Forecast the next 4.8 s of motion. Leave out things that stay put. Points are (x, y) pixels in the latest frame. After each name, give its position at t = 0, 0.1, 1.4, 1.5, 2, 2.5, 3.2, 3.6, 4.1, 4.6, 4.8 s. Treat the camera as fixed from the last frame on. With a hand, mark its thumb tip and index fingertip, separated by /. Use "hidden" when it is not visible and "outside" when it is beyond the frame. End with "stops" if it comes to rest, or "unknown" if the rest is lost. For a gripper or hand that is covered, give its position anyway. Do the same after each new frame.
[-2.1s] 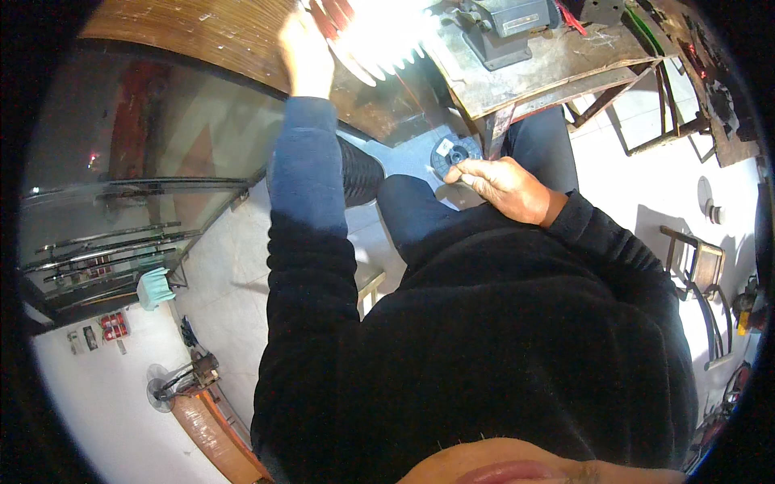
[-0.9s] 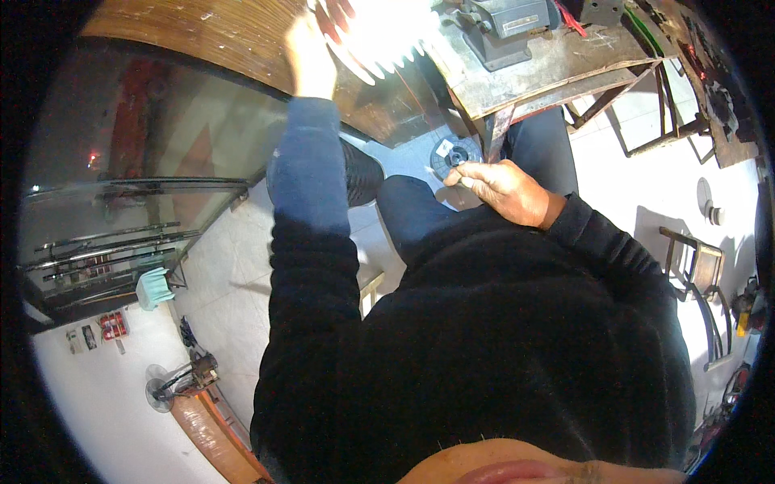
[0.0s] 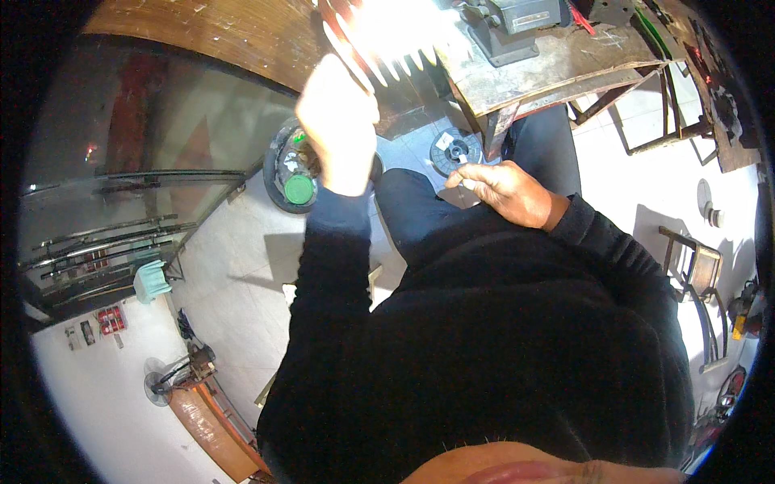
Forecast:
white ribbed coil winding form with copper wire: (381, 36) (362, 18) (360, 21) (374, 27) (375, 20) (382, 12) (383, 33) (373, 29) (373, 28) (377, 39) (379, 43)
left hand: (352, 71)/(353, 79) (319, 36)/(324, 42) (292, 6)/(308, 9) (313, 3)/(325, 5) (330, 42)/(336, 49) (346, 23)/(347, 9) (365, 45)/(373, 32) (392, 37)/(376, 30) (385, 34)/(374, 27) (353, 44)/(364, 33) (350, 41)/(362, 32)
right hand: (468, 184)/(452, 184) (468, 183)/(452, 182) (466, 183)/(450, 181) (466, 183)/(450, 181) (467, 179)/(450, 178) (468, 180)/(455, 179) (465, 175)/(453, 174) (467, 173)/(454, 171) (425, 96)/(407, 100) (441, 97)/(422, 99) (439, 104)/(422, 100)

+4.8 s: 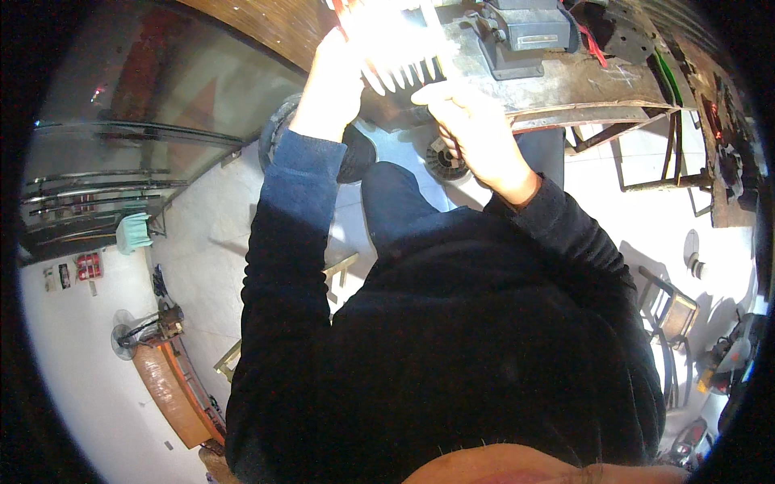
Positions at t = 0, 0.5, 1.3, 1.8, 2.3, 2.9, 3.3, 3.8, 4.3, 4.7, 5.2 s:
white ribbed coil winding form with copper wire: (387, 39) (395, 43) (382, 45) (380, 41) (385, 48) (386, 47) (395, 52) (404, 57) (386, 48) (382, 45) (397, 43)
left hand: (360, 33)/(374, 25) (360, 31)/(375, 28) (351, 30)/(364, 22) (383, 40)/(387, 33) (379, 43)/(384, 38) (392, 72)/(380, 46) (329, 63)/(364, 45) (377, 43)/(403, 43) (396, 1)/(419, 7) (393, 2)/(415, 10) (347, 55)/(373, 59)
right hand: (431, 107)/(417, 100) (421, 101)/(405, 98) (419, 98)/(412, 92) (423, 90)/(412, 82) (424, 90)/(418, 83) (428, 93)/(421, 84) (432, 97)/(428, 85) (435, 108)/(432, 93) (428, 97)/(423, 91) (428, 90)/(425, 84) (428, 98)/(423, 83)

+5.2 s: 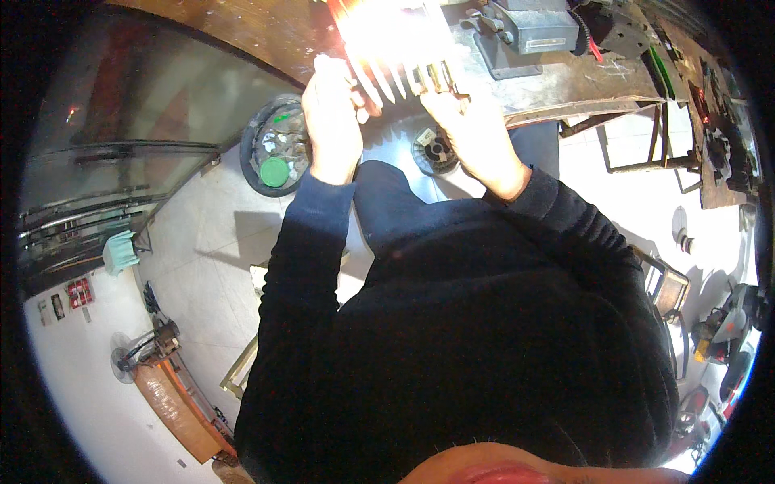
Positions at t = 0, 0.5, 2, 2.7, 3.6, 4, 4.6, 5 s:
white ribbed coil winding form with copper wire: (391, 46) (377, 10) (376, 26) (383, 32) (372, 20) (388, 29) (390, 32) (374, 19)
left hand: (337, 61)/(364, 64) (313, 34)/(330, 45) (359, 66)/(364, 75) (353, 75)/(367, 90) outside (330, 60)/(346, 73) (338, 66)/(350, 77) (353, 37)/(366, 48)
right hand: (427, 106)/(421, 89) (425, 123)/(405, 112) (447, 157)/(432, 145) (450, 158)/(435, 149) stops

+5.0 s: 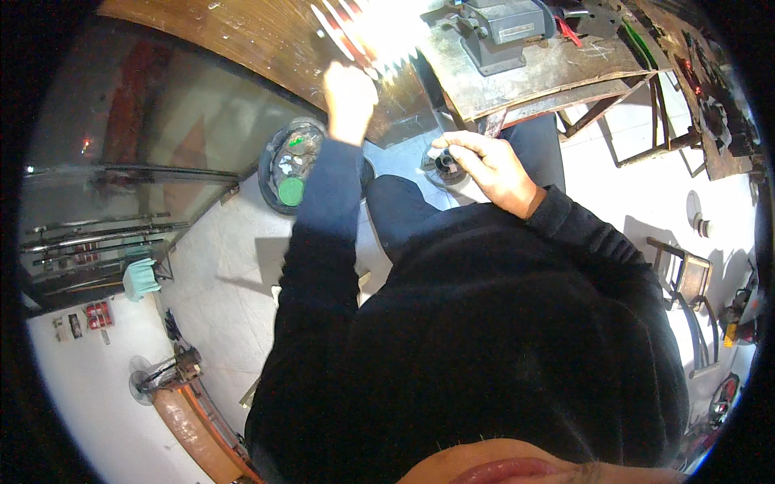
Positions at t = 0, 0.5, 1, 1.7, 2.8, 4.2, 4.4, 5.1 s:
left hand: (353, 50)/(365, 58) (332, 15)/(336, 18) (322, 15)/(329, 20) (317, 19)/(332, 17) (309, 3)/(323, 4) (363, 74)/(368, 71) (310, 24)/(320, 26) (316, 14)/(323, 18)

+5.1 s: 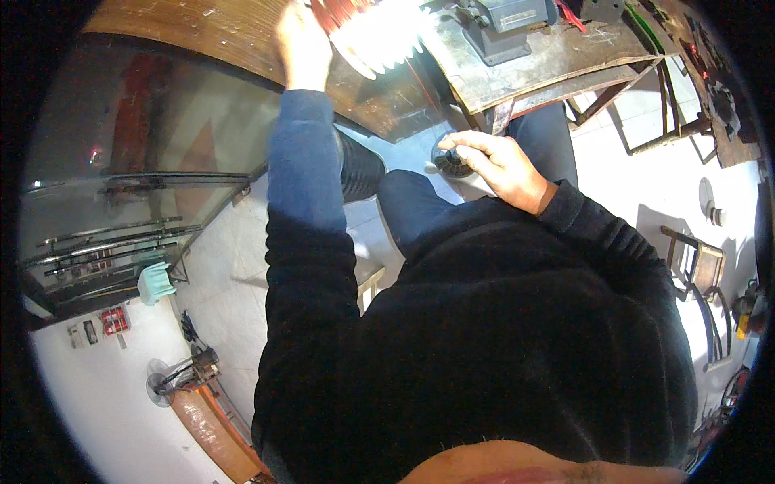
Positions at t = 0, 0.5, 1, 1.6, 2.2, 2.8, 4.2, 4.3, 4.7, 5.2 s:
white ribbed coil winding form with copper wire: (371, 31) (361, 26) (367, 20) (359, 19) (358, 24) (364, 28) (372, 34) (381, 40) (368, 26) (379, 25)
left hand: (312, 13)/(320, 17) (307, 14)/(315, 22) (323, 46)/(331, 55) (309, 33)/(323, 40) (306, 15)/(318, 17) (301, 8)/(314, 11) (368, 76)/(370, 77) (360, 83)/(361, 87) (358, 49)/(367, 52) (328, 23)/(342, 26)

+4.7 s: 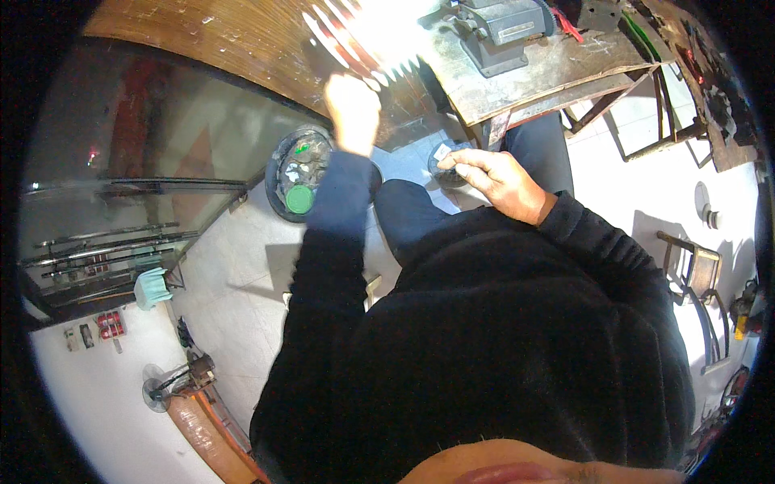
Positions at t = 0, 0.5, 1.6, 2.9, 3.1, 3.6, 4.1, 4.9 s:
white ribbed coil winding form with copper wire: (367, 36) (377, 35) (365, 38) (364, 40) (372, 43) (373, 53) (366, 50) (353, 31)
left hand: (356, 59)/(365, 63) (326, 33)/(340, 37) (309, 11)/(320, 14) (361, 78)/(365, 80) (328, 73)/(340, 83) (357, 96)/(362, 100) (360, 87)/(370, 92) (302, 38)/(316, 46)

